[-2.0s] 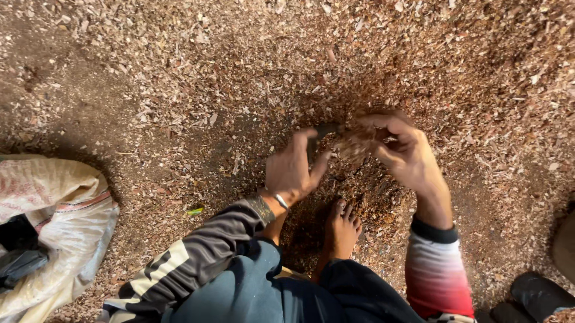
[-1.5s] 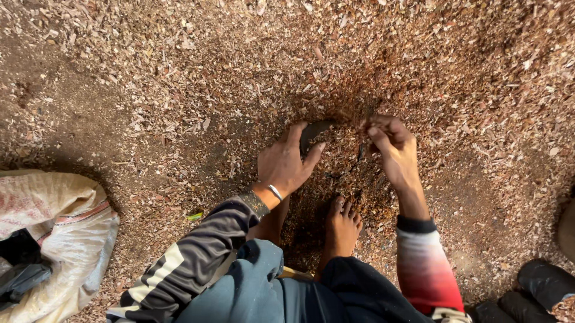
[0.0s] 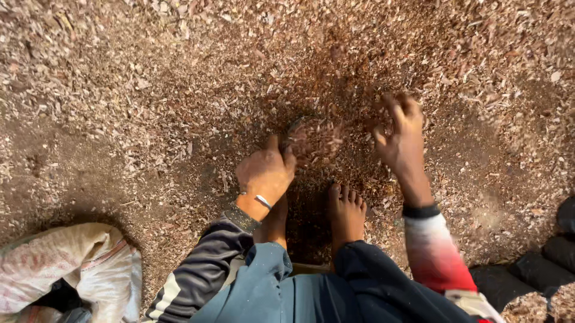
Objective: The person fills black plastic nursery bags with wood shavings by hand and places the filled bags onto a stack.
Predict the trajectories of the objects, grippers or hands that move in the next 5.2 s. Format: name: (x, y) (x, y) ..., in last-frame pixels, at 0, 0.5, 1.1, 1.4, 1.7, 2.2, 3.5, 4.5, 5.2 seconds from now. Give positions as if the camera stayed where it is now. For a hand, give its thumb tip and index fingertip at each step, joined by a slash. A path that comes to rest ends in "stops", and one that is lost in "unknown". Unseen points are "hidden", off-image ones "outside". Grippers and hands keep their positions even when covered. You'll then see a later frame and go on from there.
black plastic nursery bag: (313, 141) (315, 152) (308, 136) (383, 182) (510, 240) outside outside hidden hidden
left hand: (288, 150)/(278, 150) (291, 145)/(288, 134) (289, 152)/(274, 140) (351, 194)/(348, 162) (354, 231)/(354, 206) (326, 225)/(328, 206) (313, 215)/(307, 197) (287, 210)/(280, 200) unknown
right hand: (372, 121)/(382, 102) (344, 146)/(346, 124) (328, 160)/(336, 131) (401, 201)/(401, 175) (522, 268)/(523, 249) outside (393, 213)/(403, 197) (489, 46)/(483, 48) (530, 9)/(517, 20)

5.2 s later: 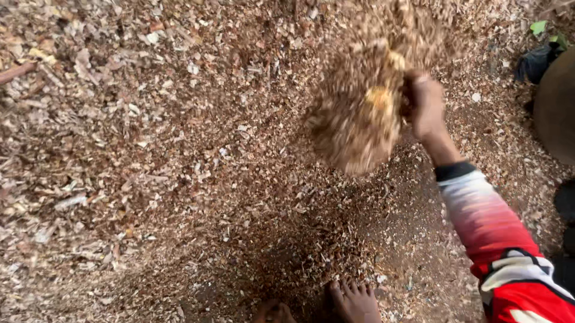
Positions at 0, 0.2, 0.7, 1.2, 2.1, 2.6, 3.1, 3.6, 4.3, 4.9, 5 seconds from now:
small green leaf: hidden hidden hidden hidden hidden hidden hidden (272, 215) (272, 215) (274, 217) (316, 146)
right hand: (408, 74)/(403, 84) (436, 48)/(428, 49) (392, 69)/(394, 58) (376, 74)/(372, 68) (490, 103)/(482, 94) (370, 135)/(368, 121) (362, 69)/(365, 71) (364, 70)/(355, 80) (298, 305)/(276, 308) (285, 226)/(270, 225) (329, 152)/(318, 157)

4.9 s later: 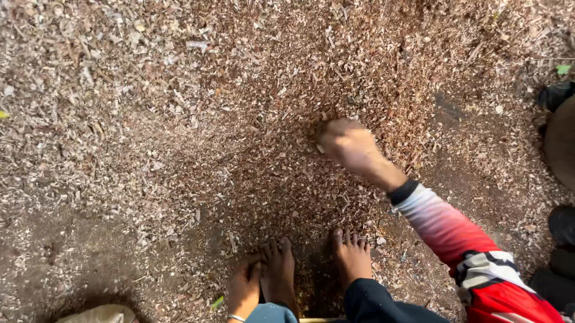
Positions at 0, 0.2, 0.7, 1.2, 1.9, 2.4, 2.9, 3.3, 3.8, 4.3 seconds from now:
black plastic nursery bag: hidden hidden hidden hidden hidden outside outside (294, 274) (322, 274) (292, 309)
small green leaf: (314, 144) (372, 86) (401, 66) hidden hidden hidden hidden hidden hidden hidden
left hand: (258, 266)/(260, 259) (256, 264)/(259, 258) (258, 259)/(260, 254) (210, 287)/(207, 278) outside outside (116, 320)/(96, 304) (277, 249)/(270, 220) (300, 236)/(304, 241) (311, 269)/(298, 280)
right hand: (331, 138)/(319, 134) (390, 78)/(381, 78) (416, 56)/(413, 52) (342, 250)/(341, 229) (314, 214)/(316, 182) (317, 217)/(319, 186) (285, 227)/(276, 204) (309, 262)/(307, 252) (337, 284)/(334, 257) (303, 316)/(306, 299)

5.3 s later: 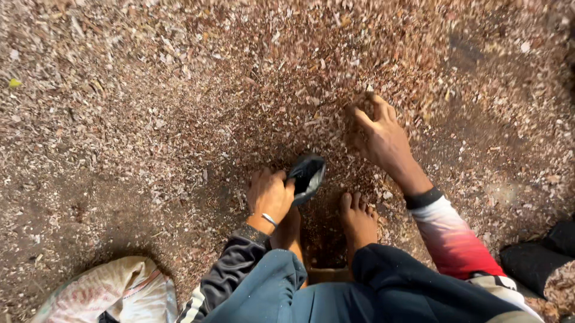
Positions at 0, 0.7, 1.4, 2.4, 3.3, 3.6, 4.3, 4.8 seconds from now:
black plastic nursery bag: (306, 178) (314, 173) (309, 173) (311, 182) (313, 168) (312, 172) (255, 170) (289, 154)
left hand: (293, 180)/(285, 181) (298, 168)/(289, 163) (293, 167)/(291, 159) (298, 182)/(291, 181) (294, 175)/(288, 168) (291, 177)/(286, 174) (231, 177)/(238, 169) (269, 178)/(275, 171)
right hand: (351, 134)/(350, 119) (324, 198)/(320, 179) (336, 160)/(323, 145) (329, 175)/(324, 167) (313, 198)/(303, 179) (332, 191)/(313, 184) (308, 209)/(291, 207) (320, 105)/(313, 86)

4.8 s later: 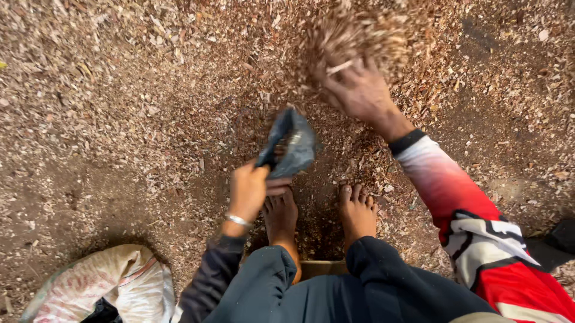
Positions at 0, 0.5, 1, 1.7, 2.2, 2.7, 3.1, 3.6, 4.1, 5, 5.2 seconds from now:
black plastic nursery bag: (288, 145) (308, 160) (306, 155) (304, 155) (302, 157) (299, 156) (299, 156) (299, 157) (303, 153) (298, 158) (298, 161)
left hand: (267, 170)/(274, 162) (294, 157)/(288, 153) (282, 150)/(281, 146) (311, 184)/(313, 180) (315, 184)/(313, 185) (312, 187)/(313, 185) (314, 185)/(312, 187) (314, 186)/(313, 188) (293, 160)/(278, 145) (285, 166)/(277, 146) (281, 170)/(278, 151)
right hand: (322, 94)/(315, 73) (348, 125)/(341, 104) (315, 182)/(304, 167) (343, 144)/(328, 121) (342, 144)/(326, 125) (341, 145)/(324, 123) (353, 127)/(348, 117) (349, 120)/(343, 109) (321, 186)/(304, 177) (311, 172)/(300, 155) (311, 167)/(309, 136)

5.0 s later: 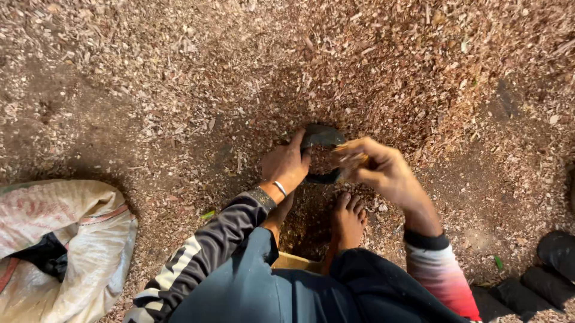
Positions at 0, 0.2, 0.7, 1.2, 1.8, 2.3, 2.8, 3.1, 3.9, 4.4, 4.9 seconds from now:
black plastic nursery bag: (322, 153) (322, 156) (325, 162) (321, 157) (312, 151) (273, 136) (284, 131) (315, 136) (318, 141) (314, 138) (316, 147)
left hand: (307, 157)/(303, 134) (301, 159)/(302, 139) (308, 162)/(300, 145) (307, 162)/(303, 149) (288, 167)/(294, 165) (253, 149)/(258, 152) (264, 148)/(272, 149) (296, 147)/(295, 148) (304, 130)/(298, 116) (297, 142)/(287, 145) (300, 143)/(306, 116)
right hand: (342, 171)/(336, 151) (335, 166)/(344, 135) (354, 145)/(349, 126) (337, 184)/(333, 155) (349, 180)/(349, 163) (366, 119)/(363, 95) (327, 99)/(325, 93) (379, 107)/(372, 82) (369, 128)/(365, 119) (355, 126)/(356, 102) (328, 148)/(346, 115)

